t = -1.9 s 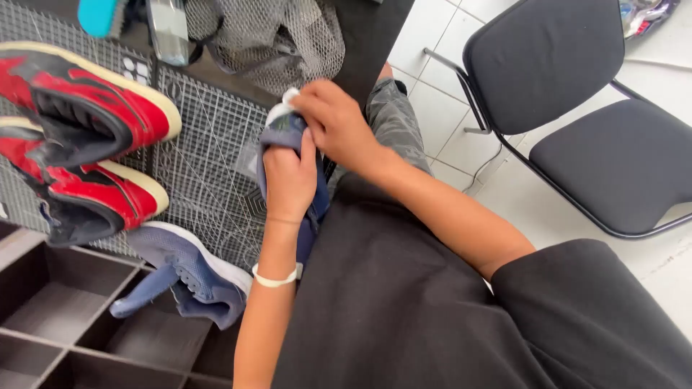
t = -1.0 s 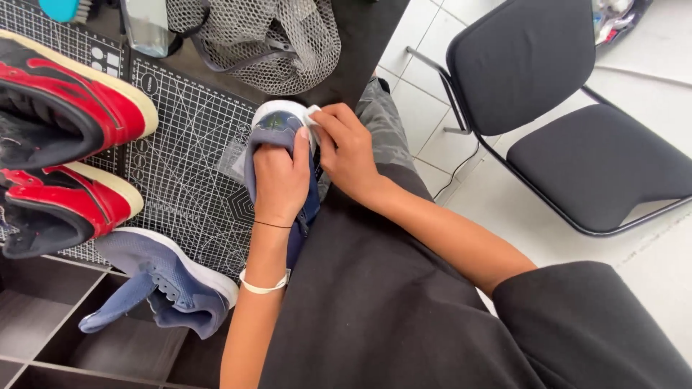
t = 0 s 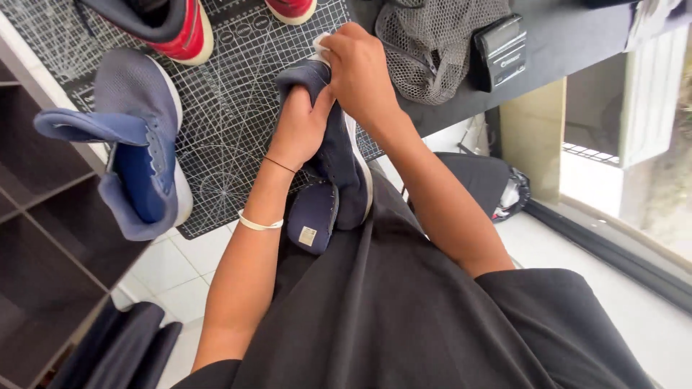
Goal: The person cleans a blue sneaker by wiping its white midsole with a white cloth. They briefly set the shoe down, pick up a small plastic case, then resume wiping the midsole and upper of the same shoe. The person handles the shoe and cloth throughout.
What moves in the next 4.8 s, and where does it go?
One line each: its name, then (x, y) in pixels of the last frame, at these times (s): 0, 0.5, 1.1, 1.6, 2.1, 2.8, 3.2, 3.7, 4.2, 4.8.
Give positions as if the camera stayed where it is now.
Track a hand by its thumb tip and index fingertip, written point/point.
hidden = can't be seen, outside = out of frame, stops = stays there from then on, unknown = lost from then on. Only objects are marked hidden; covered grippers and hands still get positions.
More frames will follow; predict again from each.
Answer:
blue sneaker with white midsole: (333, 151) (338, 135) (334, 139) (335, 143) (335, 144) (331, 140) (331, 138) (328, 140) stops
small white cloth: (321, 44) (340, 54) (357, 84) (351, 60) (322, 39) (351, 131) (348, 118) (346, 105) (346, 106) (346, 133)
left hand: (332, 84)/(326, 80) (329, 74)/(323, 65) (335, 77)/(322, 79) (334, 82)/(324, 73) (334, 80)/(327, 78) (324, 84)/(321, 77) (326, 85)/(321, 75) (324, 85)/(319, 79) (320, 84)/(320, 87) (316, 88)/(318, 87)
right hand: (329, 48)/(331, 63) (344, 58)/(337, 56) (356, 88)/(351, 88) (358, 68)/(361, 88) (325, 36)/(333, 52) (353, 132)/(347, 130) (350, 121)/(346, 112) (349, 111)/(343, 103) (348, 114)/(344, 106) (352, 138)/(343, 132)

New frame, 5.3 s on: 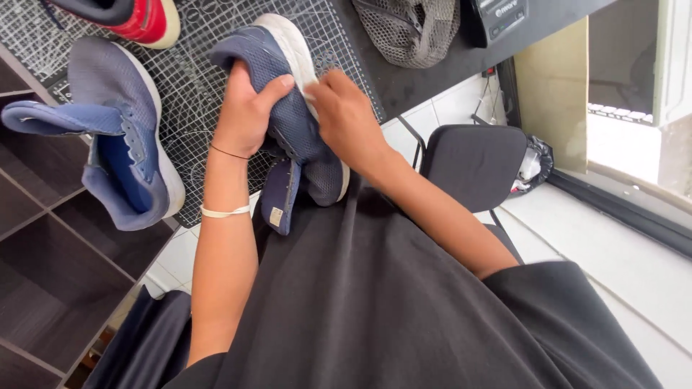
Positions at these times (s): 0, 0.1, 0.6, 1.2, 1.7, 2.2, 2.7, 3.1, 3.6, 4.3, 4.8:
blue sneaker with white midsole: (292, 113) (296, 111) (289, 114) (283, 113) (275, 111) (283, 109) (279, 110) (269, 105) (258, 111) (262, 113) (256, 110)
small white cloth: (309, 93) (326, 106) (315, 105) (296, 83) (287, 99) (318, 112) (308, 99) (320, 129) (311, 137) (331, 172) (333, 170)
left hand: (289, 77)/(275, 48) (296, 76)/(282, 47) (286, 81)/(277, 54) (289, 90)/(264, 50) (278, 95)/(255, 50) (282, 92)/(262, 50) (281, 92)/(264, 58) (289, 110)/(267, 97) (286, 138)/(273, 136) (291, 130)/(285, 116) (295, 152)/(287, 125)
right hand: (313, 96)/(310, 94) (328, 115)/(341, 129) (325, 110)/(325, 121) (305, 84)/(294, 76) (308, 101)/(288, 99) (325, 119)/(318, 116) (311, 102)/(306, 102) (324, 136)/(317, 133) (316, 141)/(310, 142) (334, 173)/(329, 174) (334, 171)/(330, 167)

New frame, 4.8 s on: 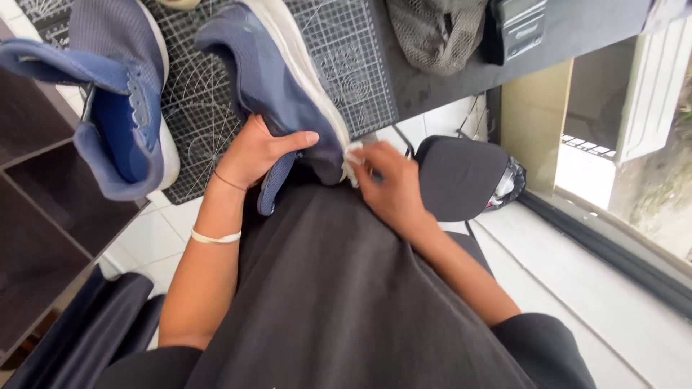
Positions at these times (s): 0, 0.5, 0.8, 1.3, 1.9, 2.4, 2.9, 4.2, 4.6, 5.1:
blue sneaker with white midsole: (281, 89) (287, 93) (296, 86) (283, 87) (275, 87) (279, 88) (276, 91) (272, 95) (276, 96) (281, 90)
small white cloth: (353, 160) (385, 151) (381, 144) (362, 115) (365, 139) (339, 98) (332, 95) (328, 106) (341, 114) (367, 160)
left hand: (316, 137)/(308, 109) (337, 150)/(311, 136) (352, 144)/(333, 127) (346, 135)/(331, 118) (339, 140)/(331, 123) (337, 143)/(327, 121) (326, 146)/(328, 125) (338, 150)/(329, 136) (339, 152)/(331, 133) (367, 141)/(315, 139)
right hand: (352, 162)/(350, 157) (388, 149)/(387, 142) (378, 139)/(378, 127) (366, 113)/(363, 105) (360, 137)/(359, 126) (342, 95)/(338, 84) (333, 95)/(331, 91) (330, 110)/(327, 96) (345, 118)/(344, 105) (366, 168)/(367, 153)

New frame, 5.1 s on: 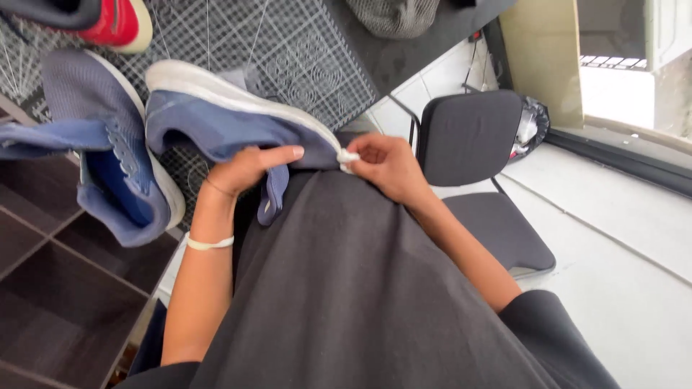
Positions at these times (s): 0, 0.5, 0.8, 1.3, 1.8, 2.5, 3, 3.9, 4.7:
blue sneaker with white midsole: (238, 119) (244, 118) (242, 117) (242, 113) (244, 116) (244, 114) (238, 120) (217, 131) (174, 251)
small white cloth: (347, 159) (343, 142) (347, 148) (345, 133) (349, 150) (326, 117) (304, 117) (302, 53) (305, 98)
left hand: (331, 145)/(290, 153) (327, 147)/(304, 138) (317, 149)/(301, 136) (320, 149)/(301, 137) (316, 150)/(299, 139) (328, 147)/(305, 134) (300, 155)/(302, 151) (280, 179)/(266, 179) (264, 301)/(237, 297)
right hand: (348, 167)/(345, 152) (337, 139)/(337, 126) (344, 144)/(343, 131) (341, 132)/(341, 120) (346, 148)/(344, 136) (324, 117)/(323, 106) (305, 114)/(306, 113) (297, 48)/(297, 39) (305, 82)/(294, 73)

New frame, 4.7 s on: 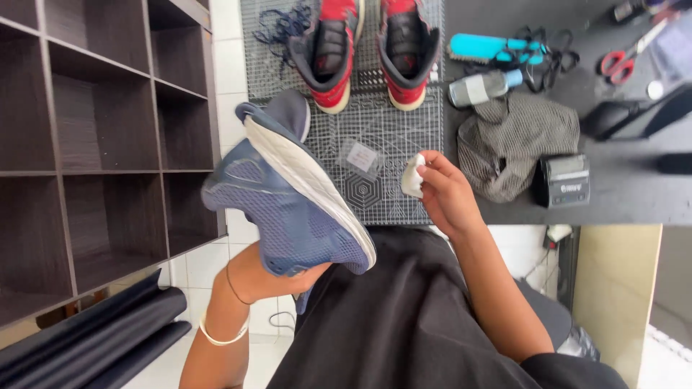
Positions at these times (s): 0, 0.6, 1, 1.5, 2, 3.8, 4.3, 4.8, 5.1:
blue sneaker with white midsole: (290, 200) (301, 218) (292, 234) (299, 221) (286, 217) hidden (472, 49) stops
small white cloth: (413, 176) (363, 219) (411, 203) (445, 193) (454, 195) (521, 198) (330, 203) (271, 210) (325, 204)
left hand: (306, 270)/(296, 252) (305, 310)/(292, 226) (281, 324)/(268, 251) (291, 264)/(289, 228) (297, 244)/(298, 214) (498, 72)/(489, 70) (323, 207)/(321, 197) (262, 196)/(263, 196) (272, 176)/(253, 160)
right hand: (419, 168)/(416, 160) (362, 209)/(354, 198) (416, 192)/(406, 181) (449, 187)/(447, 177) (461, 192)/(457, 175) (526, 202)/(519, 179) (333, 210)/(333, 196) (264, 229)/(276, 201) (337, 192)/(328, 199)

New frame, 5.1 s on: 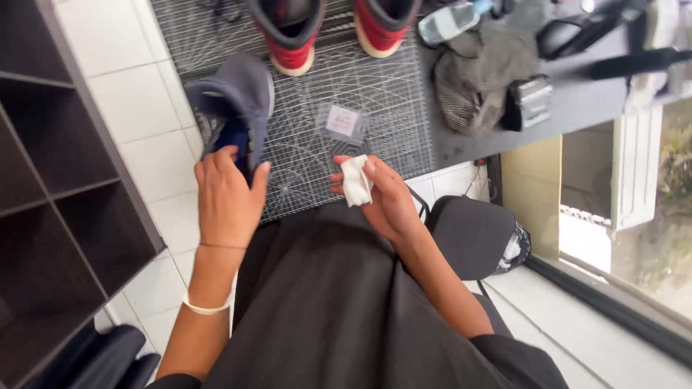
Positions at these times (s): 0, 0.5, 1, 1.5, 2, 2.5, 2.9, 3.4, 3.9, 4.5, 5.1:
small white cloth: (356, 179) (408, 157) (416, 134) (415, 128) (443, 156) (406, 150) (434, 142) (452, 137) (427, 143) (422, 145) (410, 147)
small clear bottle with blue cap: (451, 22) (451, 22) (448, 21) (552, 68) (430, 181) (446, 165) (458, 150) (476, 138) (450, 146) (441, 151) (483, 103)
black shoelace: outside outside outside outside (425, 61) stops
left hand: (265, 165)/(235, 150) (412, 143)/(406, 138) (415, 130)/(406, 117) (408, 130)/(413, 115) (446, 180)/(441, 155) (399, 146)/(405, 112) (427, 149)/(424, 96) (447, 145)/(440, 94) (422, 154)/(418, 102) (419, 154)/(419, 104) (409, 156)/(395, 119)
right hand: (366, 162)/(357, 173) (409, 144)/(395, 147) outside/(478, 20) (571, 68)/(597, 25) (419, 194)/(434, 167) (443, 176)/(455, 152) (470, 157)/(467, 141) (494, 143)/(484, 129) (466, 155)/(456, 139) (455, 164)/(450, 143) (488, 97)/(520, 63)

